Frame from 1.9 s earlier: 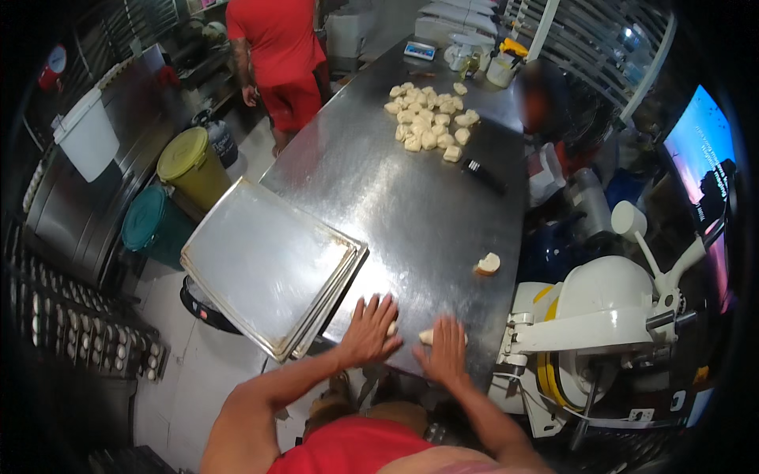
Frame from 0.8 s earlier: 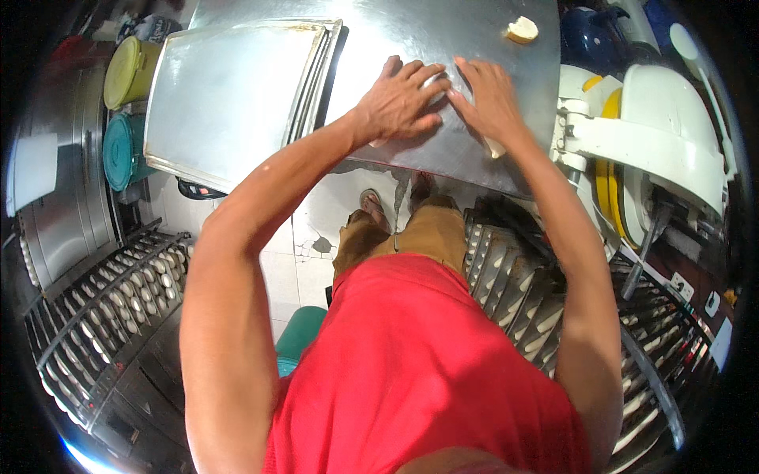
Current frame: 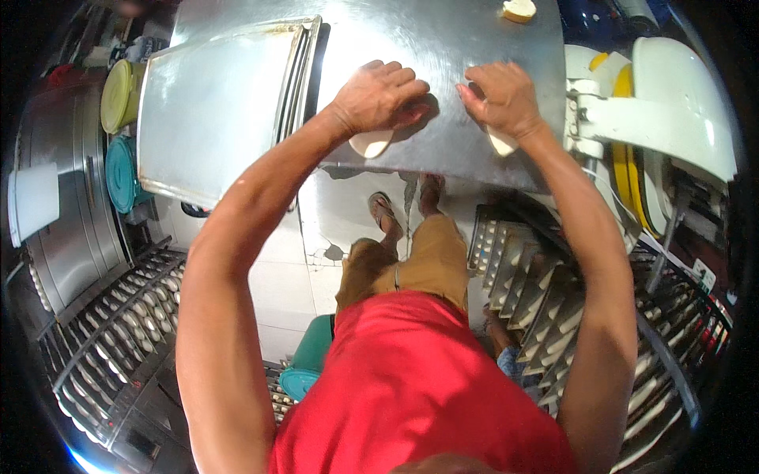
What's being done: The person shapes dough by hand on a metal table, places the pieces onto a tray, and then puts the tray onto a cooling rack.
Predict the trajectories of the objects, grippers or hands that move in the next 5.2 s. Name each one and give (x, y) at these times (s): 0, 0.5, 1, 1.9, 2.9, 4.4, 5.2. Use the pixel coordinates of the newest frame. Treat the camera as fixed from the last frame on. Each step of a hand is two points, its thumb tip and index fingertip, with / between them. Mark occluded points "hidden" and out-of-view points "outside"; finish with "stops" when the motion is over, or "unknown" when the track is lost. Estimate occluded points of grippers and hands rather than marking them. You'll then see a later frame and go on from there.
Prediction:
pale dough piece: (377, 135) (379, 140) (387, 128) (400, 113) (406, 122) (409, 111) (384, 106)
pale dough piece: (498, 135) (503, 139) (494, 116) (494, 125) (496, 137) (504, 121) (496, 119)
left hand: (425, 110)/(424, 89) (421, 118)/(406, 100) (419, 125)/(392, 106) (426, 127)/(401, 102) (427, 127)/(409, 98) (421, 109)/(408, 78) (463, 129)/(445, 74)
right hand: (461, 89)/(471, 78) (468, 98)/(490, 102) (465, 109)/(488, 106) (469, 122)/(492, 111) (474, 148)/(490, 115) (476, 118)/(479, 100) (513, 121)/(530, 86)

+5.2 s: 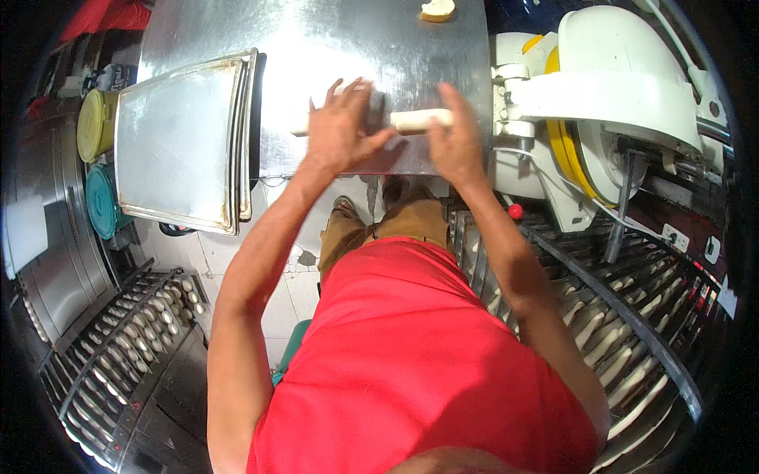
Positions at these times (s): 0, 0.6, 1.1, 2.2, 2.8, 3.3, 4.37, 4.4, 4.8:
pale dough piece: (318, 123) (321, 124) (337, 125) (196, 187) stops
pale dough piece: (421, 120) (436, 117) (422, 121) (197, 110) stops
pale dough piece: hidden hidden hidden hidden hidden hidden (268, 71) (262, 77) (292, 106)
pale dough piece: hidden hidden hidden hidden hidden hidden (327, 46) (342, 50) (376, 102)
left hand: (390, 133)/(369, 86) (446, 133)/(443, 103) (329, 137)/(329, 114) (203, 201)/(191, 178) outside outside (281, 77)/(274, 51) (272, 90)/(263, 61) (340, 129)/(324, 93)
right hand: (435, 119)/(449, 84) (452, 127)/(457, 107) (441, 128)/(434, 112) (219, 183)/(207, 168) (350, 53)/(348, 23) (344, 60)/(345, 30) (328, 60)/(334, 34) (335, 66)/(342, 39) (360, 113)/(376, 70)

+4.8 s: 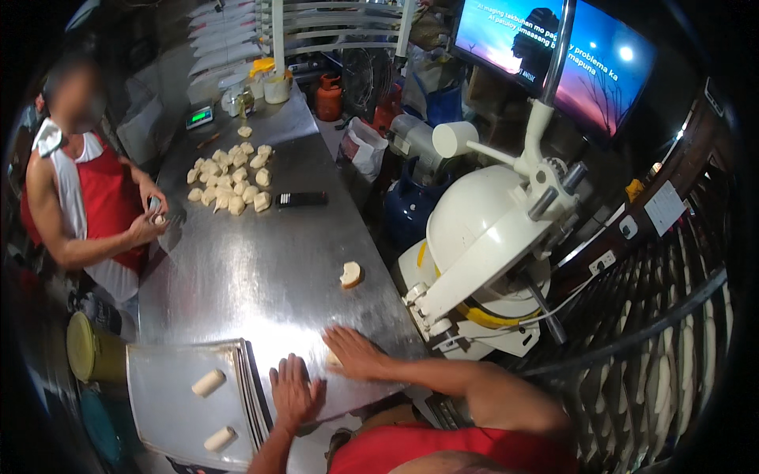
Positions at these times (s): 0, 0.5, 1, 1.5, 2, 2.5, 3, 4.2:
pale dough piece: (279, 375) (316, 396) (296, 360) (305, 392) (306, 391) (306, 391) (307, 390) (309, 380)
pale dough piece: (336, 357) (363, 365) (350, 330) (369, 355) (370, 354) (372, 354) (373, 353) (360, 352)
left hand: (319, 383)/(297, 360) (338, 405)/(306, 384) (304, 373)/(291, 361) (311, 347)/(297, 330) (335, 374)/(316, 350) (336, 373)/(309, 346) (313, 349)/(300, 340) (326, 387)/(307, 377)
right hand: (328, 368)/(326, 334) (356, 395)/(352, 358) (354, 339)/(343, 315) (318, 341)/(313, 317) (339, 349)/(327, 323) (345, 343)/(334, 322) (330, 334)/(326, 314) (352, 366)/(348, 338)

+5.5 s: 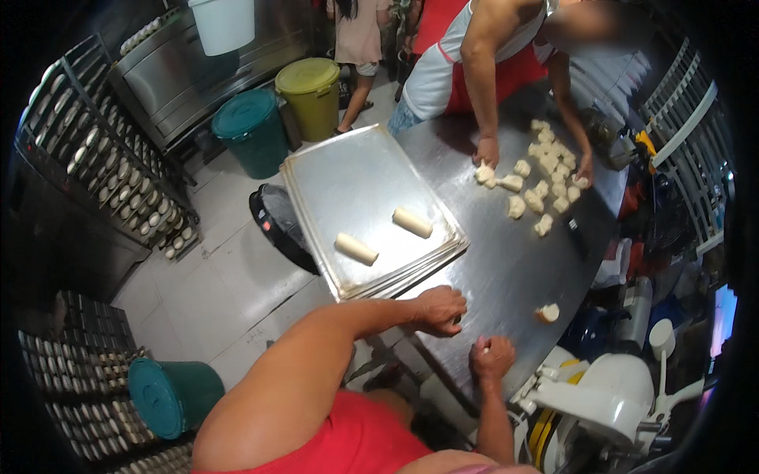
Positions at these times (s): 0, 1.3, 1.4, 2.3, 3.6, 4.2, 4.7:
pale dough piece: (454, 319) hidden hidden (432, 316) (445, 328) (345, 212) (336, 199)
pale dough piece: (486, 348) hidden hidden (484, 360) (483, 353) (382, 180) (387, 179)
left hand: (457, 329)/(452, 315) (487, 296)/(491, 259) (477, 308)/(480, 273) (450, 326)/(462, 307) (433, 331)/(443, 319) (337, 215)/(346, 202) (410, 225)/(425, 199)
right hand: (479, 341)/(487, 348) (485, 313)/(509, 306) (474, 328)/(501, 319) (462, 349)/(479, 334) (482, 361)/(487, 349) (384, 192)/(394, 176) (496, 231)/(509, 225)

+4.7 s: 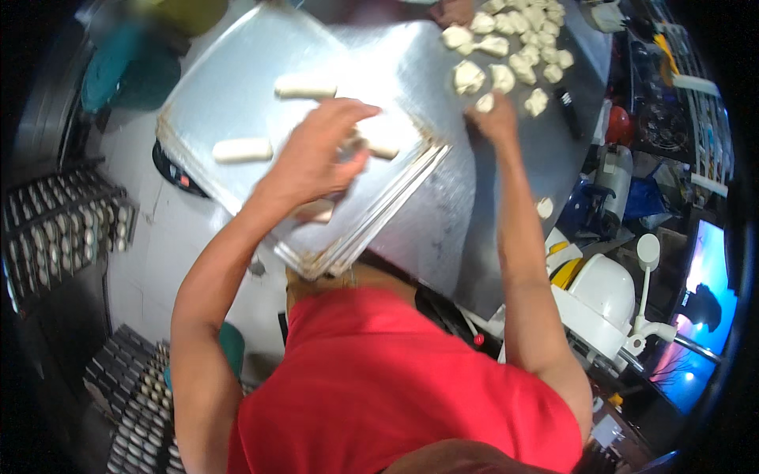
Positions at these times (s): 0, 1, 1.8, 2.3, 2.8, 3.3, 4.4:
pale dough piece: (468, 77) hidden hidden (481, 191) (440, 225) hidden hidden
pale dough piece: (484, 103) hidden hidden (493, 235) (486, 255) (487, 261) hidden
left hand: (363, 154)/(376, 112) (463, 197)/(466, 157) (484, 170)/(489, 135) (449, 189)/(458, 161) (462, 194)/(477, 175) (466, 201)/(478, 178) (452, 229)/(465, 188)
right hand: (472, 108)/(486, 97) (479, 217)/(500, 196) (473, 199)/(499, 181) (481, 239)/(493, 211) (468, 200)/(482, 183) (470, 211)/(491, 190) (459, 225)/(489, 200)

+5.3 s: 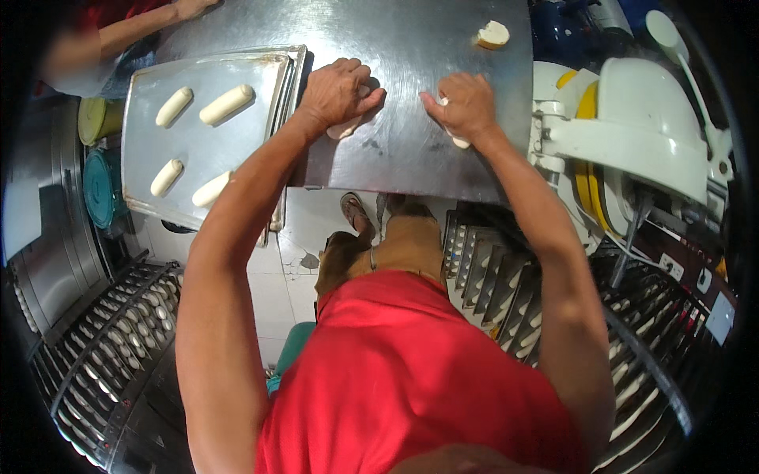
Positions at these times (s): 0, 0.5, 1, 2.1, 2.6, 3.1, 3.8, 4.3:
pale dough piece: (346, 122) (349, 122) (350, 121) (369, 100) (370, 124) (371, 150) hidden hidden
pale dough piece: (454, 128) (447, 115) (445, 112) (445, 122) (450, 125) (465, 155) (457, 129) (477, 112)
left hand: (379, 92)/(364, 82) (382, 97)/(365, 86) (386, 104)/(357, 95) (389, 103)/(365, 97) (395, 110)/(367, 97) (387, 171)/(369, 131) (388, 106)/(376, 78) (404, 79)/(381, 48)
right hand: (422, 98)/(448, 100) (420, 99)/(448, 102) (424, 109)/(447, 111) (426, 120)/(447, 116) (427, 121)/(448, 119) (431, 176)/(449, 131) (426, 129)/(434, 99) (407, 106)/(429, 70)

